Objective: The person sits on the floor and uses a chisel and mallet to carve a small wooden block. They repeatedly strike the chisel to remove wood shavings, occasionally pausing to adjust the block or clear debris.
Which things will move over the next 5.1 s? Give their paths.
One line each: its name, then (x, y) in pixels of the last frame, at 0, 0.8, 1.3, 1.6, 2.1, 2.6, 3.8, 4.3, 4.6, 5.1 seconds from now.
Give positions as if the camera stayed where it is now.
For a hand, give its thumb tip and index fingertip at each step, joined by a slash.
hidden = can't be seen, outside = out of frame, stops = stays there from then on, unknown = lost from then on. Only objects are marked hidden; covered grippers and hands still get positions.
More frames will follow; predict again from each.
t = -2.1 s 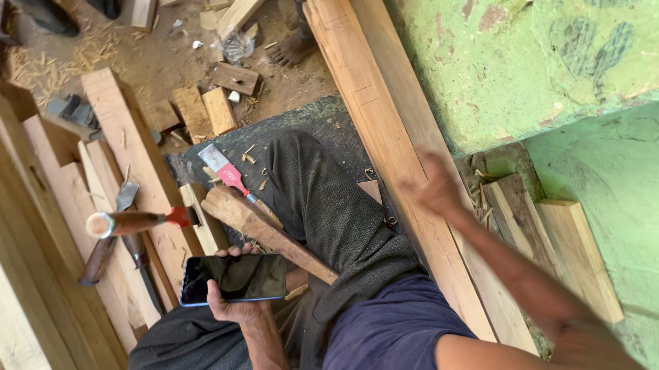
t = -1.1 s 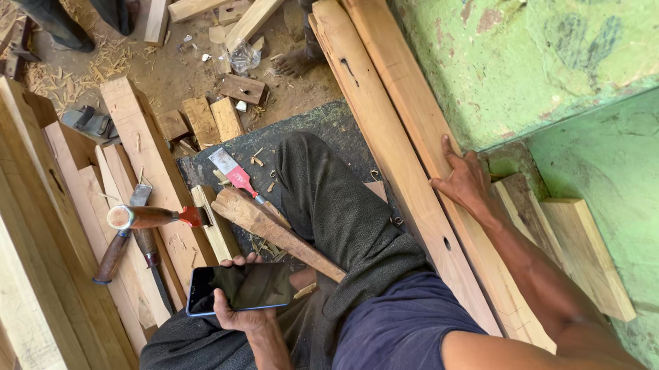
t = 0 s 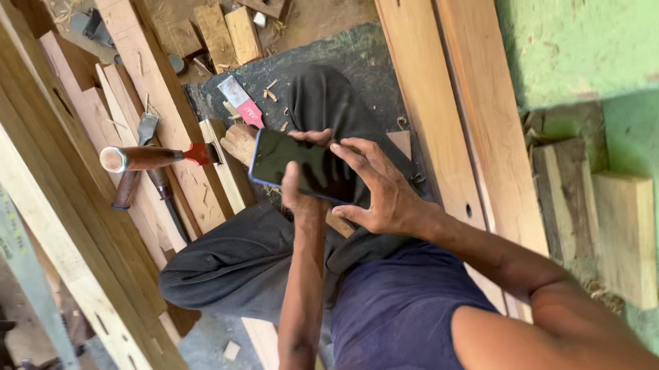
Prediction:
black smartphone with blue edge: (304, 168) (432, 91) (496, 48) (491, 37) (429, 73) stops
tapered wooden mallet: (243, 146) (243, 146) (243, 146) (243, 146) (243, 146) (243, 207) (266, 222) (280, 231) (285, 226) (283, 226)
wide orange chisel with metal-ringed handle: (170, 156) (170, 156) (170, 156) (170, 156) (150, 176) (145, 177) (140, 192) stops
narrow chisel with dark brown handle: (165, 191) (165, 191) (165, 191) (165, 191) (165, 191) (165, 191) (116, 223) outside outside (40, 264)
left hand: (294, 171)/(302, 140) (272, 175)/(268, 147) (259, 218)/(259, 206) (230, 216)/(223, 208) (183, 155)/(177, 150) (188, 162)/(185, 163) (177, 190)/(144, 189) (75, 225)/(79, 193) (72, 227)/(75, 194) (90, 216)/(90, 195)
right hand: (336, 213)/(336, 146) (424, 128)/(461, 75) (486, 85)/(540, 48) (490, 72)/(533, 30) (318, 234)/(296, 196) (304, 210)/(296, 179) (312, 213)/(319, 196) (317, 222)/(324, 209) stops

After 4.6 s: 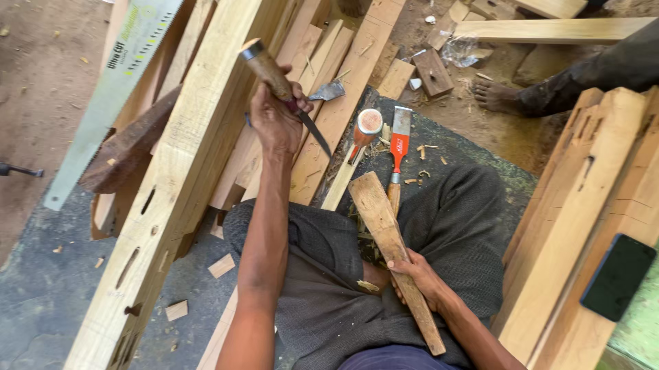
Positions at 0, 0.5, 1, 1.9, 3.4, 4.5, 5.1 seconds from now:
tapered wooden mallet: (392, 250) (392, 248) (391, 244) (416, 242) stops
narrow chisel with dark brown handle: (291, 103) (291, 105) (293, 98) (287, 91) (317, 87) (312, 121) (303, 130)
left hand: (262, 85)/(286, 69) (260, 87)/(278, 75) (271, 82)/(288, 74) (294, 78)/(277, 71) (328, 98)/(312, 62) (317, 128)/(300, 106) (280, 193)/(267, 184)
right hand: (391, 263)/(391, 258) (391, 262)/(391, 256) (389, 257)/(390, 253) (310, 165)/(319, 120) (432, 213)/(434, 195) (438, 210)/(436, 199) (418, 215)/(414, 205)

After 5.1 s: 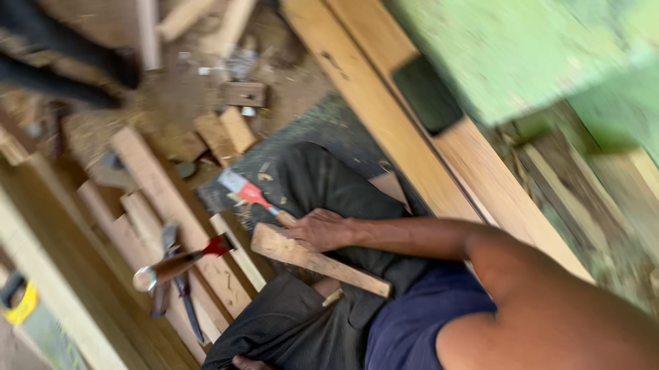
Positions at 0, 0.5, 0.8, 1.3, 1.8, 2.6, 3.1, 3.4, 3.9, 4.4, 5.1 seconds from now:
wide orange chisel with metal-ringed handle: (185, 262) (185, 262) (185, 262) (185, 262) (185, 262) (185, 262) (185, 262) (185, 262) (185, 262) (185, 262) (244, 270)
left hand: (249, 323)/(237, 330) (238, 330)/(237, 339) (236, 331)/(243, 339) (247, 350)/(264, 353) (248, 363)/(265, 365) (253, 361)/(272, 367) (260, 367)/(280, 363) (256, 353)/(260, 367) (256, 368)/outside (219, 279)/(175, 285) (248, 270)/(238, 270)
right hand: (300, 245)/(294, 240) (312, 244)/(302, 240) (307, 240)/(301, 236) (312, 233)/(305, 227) (311, 238)/(302, 232) (316, 235)/(307, 230) (316, 238)/(309, 232) (316, 240)/(314, 235) (318, 248)/(310, 242) (312, 243)/(306, 240) (309, 242)/(304, 242)

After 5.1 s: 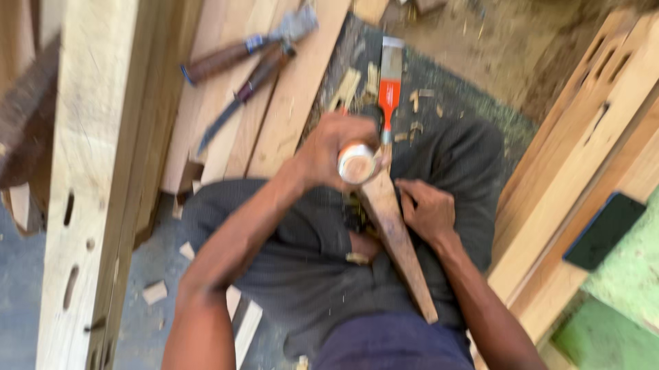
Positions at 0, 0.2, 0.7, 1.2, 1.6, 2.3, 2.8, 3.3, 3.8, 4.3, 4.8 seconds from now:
wide orange chisel with metal-ringed handle: (357, 154) (364, 86) (400, 114) (294, 90) (316, 96) (357, 99) (343, 106) (328, 113) (311, 121) (422, 127) (486, 112)
left hand: (376, 168)/(367, 154) (392, 111)/(372, 96) (407, 131)/(406, 117) (343, 92)/(325, 83) (369, 103)/(345, 95) (398, 115)/(377, 107) (381, 105)/(386, 79) (382, 143)/(386, 92) (360, 132)/(342, 124) (298, 171)/(279, 167) unknown
right hand: (405, 187)/(399, 180) (400, 188)/(397, 182) (399, 188)/(395, 182) (402, 187)/(398, 180) (401, 186)/(397, 180) (414, 167)/(406, 156) (271, 125)/(276, 79) (272, 117)/(287, 100) (391, 164)/(419, 109) (460, 167)/(452, 138) (480, 157)/(483, 139)

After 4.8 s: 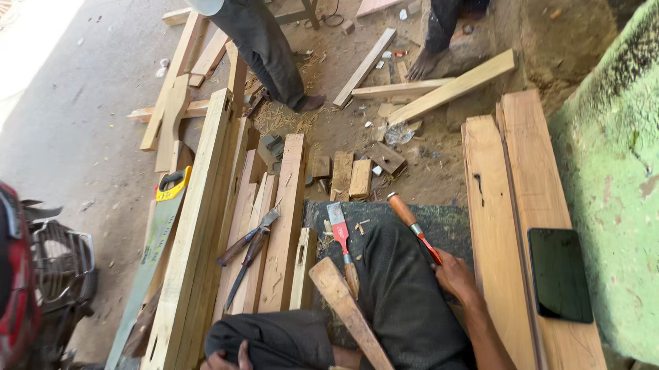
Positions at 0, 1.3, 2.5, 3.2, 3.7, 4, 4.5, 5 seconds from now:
wide orange chisel with metal-ringed handle: (417, 230) (421, 242) (410, 255) stops
right hand: (433, 265)/(432, 251) (440, 265)/(449, 262) (366, 251)/(364, 246) stops

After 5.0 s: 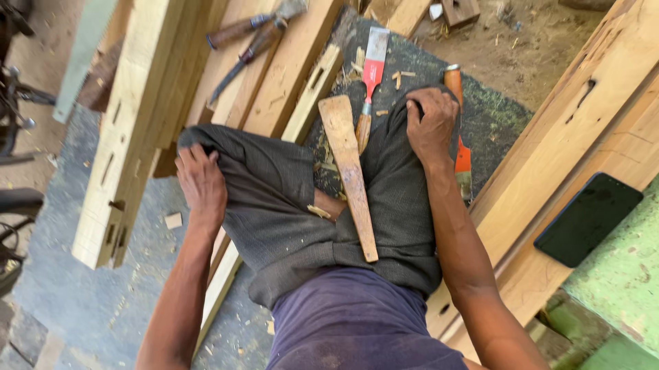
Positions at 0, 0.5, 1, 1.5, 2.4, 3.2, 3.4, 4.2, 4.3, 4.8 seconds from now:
left hand: (214, 154)/(204, 153) (219, 149)/(220, 145) (219, 163)/(217, 153) (235, 166)/(235, 156) (234, 157)/(234, 148) (229, 156)/(228, 148) (218, 189)/(218, 182) (221, 183)/(220, 176) (229, 169)/(228, 162) (226, 170)/(219, 168)
right hand: (410, 103)/(410, 97) (413, 103)/(414, 98) (421, 101)/(423, 96) (424, 104)/(425, 99) (417, 106)/(418, 99) stops

